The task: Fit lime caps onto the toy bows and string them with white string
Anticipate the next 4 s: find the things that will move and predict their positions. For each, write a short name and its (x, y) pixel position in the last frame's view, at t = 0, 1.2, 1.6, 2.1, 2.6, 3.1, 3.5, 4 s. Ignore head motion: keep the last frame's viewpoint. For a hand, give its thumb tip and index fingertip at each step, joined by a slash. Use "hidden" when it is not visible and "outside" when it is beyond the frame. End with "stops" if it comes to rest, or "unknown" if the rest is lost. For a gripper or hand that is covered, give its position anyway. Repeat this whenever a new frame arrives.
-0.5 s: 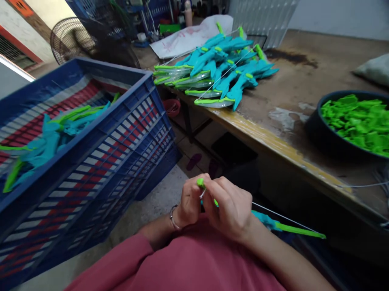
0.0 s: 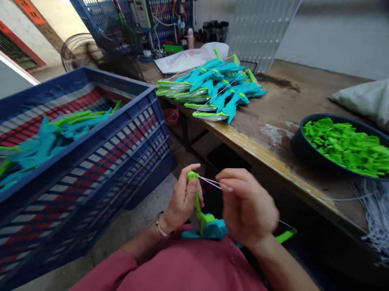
teal and lime toy bow: (228, 230) (227, 224) (229, 222) (227, 224) (229, 224) (229, 225) stops
white string: (213, 183) (268, 217) (268, 215) (268, 217) (266, 214) (261, 211) stops
left hand: (196, 180)/(199, 167) (205, 186)/(203, 192) (206, 182)/(204, 191) (206, 184)/(205, 191) (204, 184)/(205, 193) (205, 179)/(205, 190) stops
right hand: (222, 185)/(215, 187) (203, 189)/(211, 194) (212, 186)/(211, 189) (212, 186)/(212, 188) (210, 188)/(206, 185) (212, 187)/(209, 187) (215, 188)/(213, 188) (209, 187)/(208, 191)

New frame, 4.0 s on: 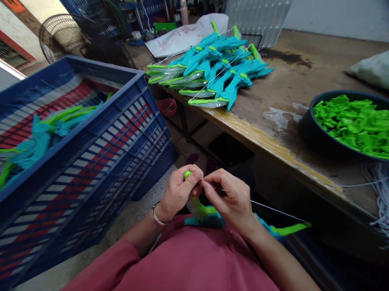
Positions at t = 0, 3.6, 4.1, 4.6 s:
teal and lime toy bow: hidden outside outside (292, 70)
left hand: (202, 172)/(200, 183) outside/(0, 32) outside outside/(363, 10)

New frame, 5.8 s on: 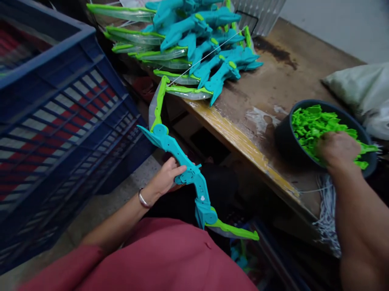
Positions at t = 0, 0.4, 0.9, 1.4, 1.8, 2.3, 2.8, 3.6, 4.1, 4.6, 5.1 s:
teal and lime toy bow: (190, 172) (198, 177) (203, 187) (200, 188) (199, 186) (198, 186) (199, 184) (199, 187) (192, 186) (208, 197) (207, 186)
lime plastic cap: hidden (249, 163) (203, 196) (199, 193) (198, 191) (198, 192) (198, 191) (198, 192) (193, 194) (211, 200) hidden
left hand: (190, 167)/(187, 160) (197, 182)/(198, 170) (202, 194)/(201, 181) (202, 199)/(196, 184) (200, 197)/(195, 184) (200, 198)/(195, 184) (198, 196)/(193, 183) (198, 196)/(192, 187) (192, 183)/(198, 174) (205, 195)/(207, 185) (206, 177)/(205, 181)
right hand: (314, 130)/(311, 140) (260, 164)/(252, 159) (210, 193)/(206, 196) (203, 192)/(205, 184) (196, 190)/(198, 180) (196, 190)/(199, 181) (196, 189)/(202, 184) (200, 193)/(200, 187) (195, 194)/(196, 183) (335, 141)/(329, 137) (336, 137)/(342, 131)

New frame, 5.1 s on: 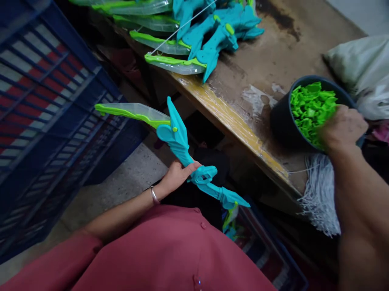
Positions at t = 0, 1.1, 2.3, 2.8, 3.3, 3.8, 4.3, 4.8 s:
teal and lime toy bow: (201, 172) (193, 176) (193, 176) (194, 175) (190, 173) (190, 193) (205, 184) (205, 187)
white string: (301, 171) (301, 171) (301, 171) (301, 171) (301, 171) (301, 171) (292, 173) (253, 174)
lime plastic cap: hidden (196, 181) (197, 176) (199, 176) (195, 172) hidden hidden hidden
left hand: (199, 163)/(199, 167) (192, 179)/(188, 170) (196, 179)/(187, 167) (197, 178)/(188, 170) (194, 175)/(185, 165) (195, 179)/(196, 183) (203, 177)/(210, 169) (213, 176)/(215, 178)
right hand: (331, 117)/(338, 111) (202, 180)/(200, 179) (198, 175)/(202, 166) (198, 178)/(199, 169) (196, 174)/(198, 166) (190, 233)/(196, 227) (300, 176)/(293, 170) (216, 203)/(205, 200)

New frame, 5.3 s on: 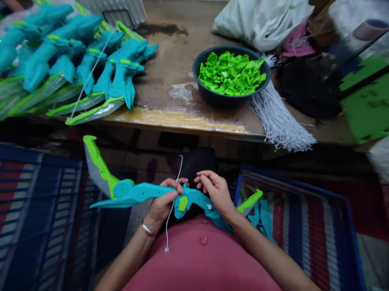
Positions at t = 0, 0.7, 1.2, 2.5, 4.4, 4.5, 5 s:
teal and lime toy bow: (182, 198) (193, 213) (138, 203) (141, 208) hidden (189, 208) (201, 214)
white string: (174, 200) (197, 191) (296, 190) (231, 178) (264, 173) (262, 173) (240, 199)
lime plastic cap: (183, 204) (193, 221) (137, 210) (139, 216) hidden (189, 214) hidden
left hand: (180, 191)/(176, 189) (187, 208)/(185, 206) (124, 196)/(121, 194) (125, 205)/(120, 200) unknown
right hand: (199, 177)/(194, 178) (233, 147)/(232, 141) (379, 185)/(387, 173) (234, 179)/(230, 183) (270, 176)/(265, 177) (269, 176)/(261, 177) (192, 183)/(186, 186)

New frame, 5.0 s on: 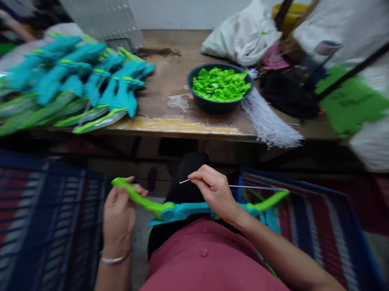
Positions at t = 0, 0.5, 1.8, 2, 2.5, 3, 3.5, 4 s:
teal and lime toy bow: (204, 210) (185, 223) hidden hidden (194, 215) (192, 213) (198, 208) (198, 207)
white string: (237, 187) (212, 207) (174, 219) (188, 212) (201, 189) (182, 185) (192, 181) (197, 182)
left hand: (128, 185)/(131, 181) (89, 209)/(127, 202) unknown
right hand: (193, 177)/(188, 180) (135, 182)/(130, 193) (93, 226)/(107, 227) (114, 214)/(106, 210) (120, 199)/(120, 199) (127, 171)/(117, 181) (123, 199)/(116, 205) (121, 193)/(137, 198)

